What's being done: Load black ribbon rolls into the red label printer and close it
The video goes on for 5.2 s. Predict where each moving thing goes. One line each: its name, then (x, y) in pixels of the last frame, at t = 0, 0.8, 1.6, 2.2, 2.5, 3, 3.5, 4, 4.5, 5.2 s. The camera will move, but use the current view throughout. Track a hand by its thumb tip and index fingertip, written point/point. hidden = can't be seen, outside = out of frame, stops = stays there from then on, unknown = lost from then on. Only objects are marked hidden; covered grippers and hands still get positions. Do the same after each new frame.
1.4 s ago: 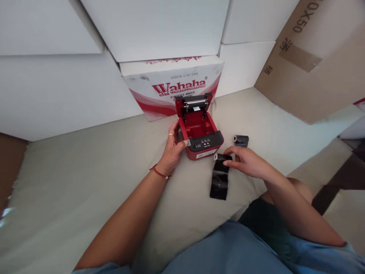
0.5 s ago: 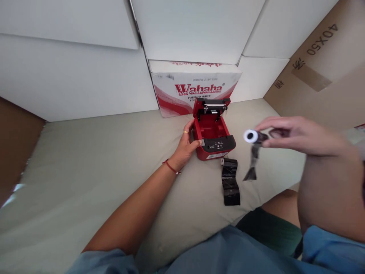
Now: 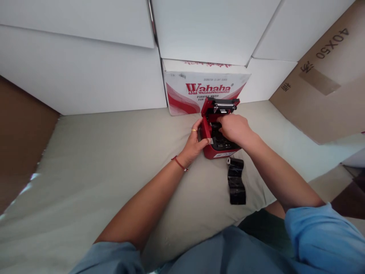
black ribbon roll: (217, 129) (222, 134) (224, 132) hidden hidden hidden (221, 135) (224, 129) (256, 160) (256, 164)
black ribbon roll: (236, 174) (236, 174) (236, 174) (236, 174) (236, 174) (236, 174) (236, 174) (236, 174) (236, 174) (246, 153)
left hand: (211, 140)/(204, 118) (211, 139)/(204, 118) (223, 154)/(237, 150) (212, 142)/(217, 127) (210, 137)/(208, 121) (211, 140)/(194, 114) (211, 139)/(198, 118) (211, 139)/(201, 119) stops
right hand: (223, 127)/(217, 124) (229, 161)/(219, 147) (230, 98)/(219, 108) (224, 140)/(220, 130) (226, 137)/(219, 131) (231, 158)/(224, 148) (226, 126)/(220, 129) (225, 130)/(221, 124) (253, 153)/(249, 151) (250, 151)/(238, 146)

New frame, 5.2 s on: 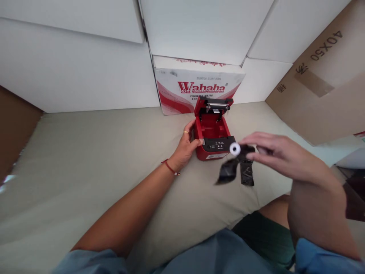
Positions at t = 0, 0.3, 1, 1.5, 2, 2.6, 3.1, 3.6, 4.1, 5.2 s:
black ribbon roll: (237, 155) (217, 132) (209, 136) (214, 133) (214, 133) hidden hidden hidden (216, 130) (211, 135)
left hand: (203, 140)/(196, 120) (204, 141)/(197, 120) (204, 140)/(197, 119) (213, 153)/(218, 143) (213, 152)/(222, 150) (207, 146)/(211, 131) (201, 138)/(194, 117) (199, 140)/(188, 114) (201, 138)/(190, 116) (202, 140)/(197, 119)
right hand: (242, 153)/(231, 147) (219, 128)/(214, 123) (222, 146)/(215, 140) (225, 160)/(218, 151) (225, 92)/(217, 94) (220, 140)/(214, 131) (224, 141)/(216, 132) (223, 157)/(213, 150) (234, 135)/(221, 139) (214, 133)/(211, 127)

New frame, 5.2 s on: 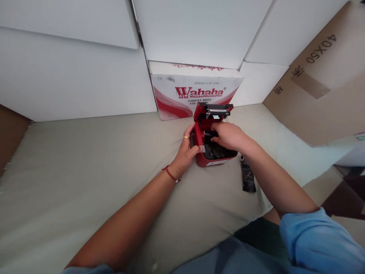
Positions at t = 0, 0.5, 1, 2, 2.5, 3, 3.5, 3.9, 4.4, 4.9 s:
red label printer with black lid: (212, 137) (212, 136) (213, 136) (214, 135) (213, 136) (215, 135) (213, 133) (213, 129) (215, 131) (213, 135)
black ribbon roll: (248, 174) (248, 174) (248, 174) (248, 159) (211, 134) (211, 137) (211, 139) (210, 138) (211, 139) hidden
black ribbon roll: (211, 140) (219, 135) (228, 185) stops
left hand: (202, 146)/(195, 124) (202, 148)/(196, 123) (201, 147)/(196, 124) (201, 146)/(196, 124) (202, 147)/(196, 124) (201, 147)/(197, 124) (202, 145)/(196, 124) (215, 164)/(226, 152) (216, 161)/(226, 156) (214, 160)/(224, 156)
right hand: (214, 138)/(210, 131) (219, 136)/(216, 132) (230, 173)/(225, 169) (246, 152)/(240, 147) (216, 130)/(210, 129) (235, 109)/(228, 111) (223, 164)/(213, 150) (225, 169)/(215, 153) (223, 97)/(214, 106) (222, 141)/(215, 136)

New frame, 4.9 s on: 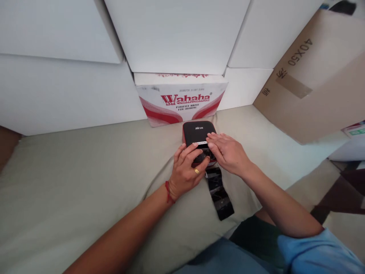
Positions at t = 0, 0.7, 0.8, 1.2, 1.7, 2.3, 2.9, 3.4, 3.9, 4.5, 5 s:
black ribbon roll: hidden hidden hidden (203, 144) (200, 143) (224, 139) (237, 166) stops
black ribbon roll: (217, 187) (217, 187) (217, 187) (217, 187) (217, 187) (217, 187) (217, 183) (213, 151) (198, 138) (198, 144) (199, 143)
left hand: (202, 163)/(211, 159) (190, 150)/(178, 128) (189, 150)/(177, 126) (188, 148)/(175, 127) (189, 150)/(182, 130) (189, 148)/(183, 131) (188, 148)/(183, 131) (187, 142)/(183, 131) (188, 142)/(183, 132) (185, 146)/(182, 137) (202, 163)/(210, 159)
right hand: (208, 144)/(203, 139) (214, 166)/(206, 157) (214, 166)/(205, 156) (213, 165)/(203, 157) (202, 136)/(201, 139) (224, 141)/(220, 137) (217, 174)/(210, 168) (220, 146)/(212, 139) (203, 135)/(198, 130) (208, 171)/(201, 153) (214, 116)/(209, 103)

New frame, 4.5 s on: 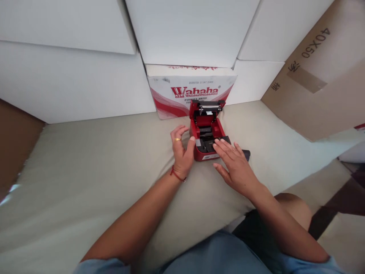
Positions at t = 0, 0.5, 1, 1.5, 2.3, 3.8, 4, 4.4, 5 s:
black ribbon roll: (246, 155) (246, 155) (246, 155) (246, 155) (246, 155) (246, 155) (246, 155) (246, 155) (242, 162)
black ribbon roll: (206, 135) (208, 133) hidden hidden hidden (207, 132) (219, 134) (219, 183) (216, 184)
left hand: (193, 137)/(190, 129) (209, 155)/(217, 151) (209, 156)/(216, 153) (196, 140)/(198, 127) (196, 141)/(180, 120) (198, 141)/(191, 123) (198, 142)/(191, 123) (198, 141)/(191, 124) (194, 134)/(192, 124)
right hand: (215, 163)/(208, 145) (223, 108)/(218, 96) (218, 135)/(211, 130) (216, 141)/(210, 133) (231, 149)/(220, 138) (209, 132)/(208, 127) (221, 134)/(222, 133) (218, 173)/(218, 170) (245, 160)/(238, 155)

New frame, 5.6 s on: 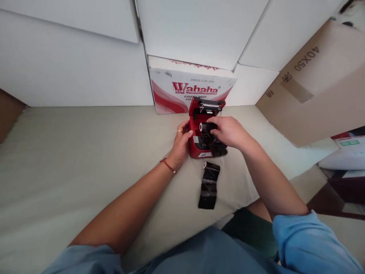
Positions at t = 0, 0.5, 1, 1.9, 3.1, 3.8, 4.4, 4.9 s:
black ribbon roll: (210, 131) (204, 132) (207, 132) (210, 141) hidden (207, 132) (204, 133) (243, 156)
left hand: (192, 130)/(189, 122) (193, 130)/(190, 122) (206, 149)/(206, 139) (206, 152)/(216, 147) (193, 136)/(184, 116) (195, 138)/(187, 117) (196, 139)/(190, 119) (194, 137)/(190, 118)
right hand: (214, 131)/(205, 123) (207, 128)/(202, 123) (214, 157)/(207, 145) (219, 126)/(210, 125) (214, 147)/(206, 139) (218, 146)/(209, 144) (206, 133)/(203, 130) (244, 154)/(244, 154)

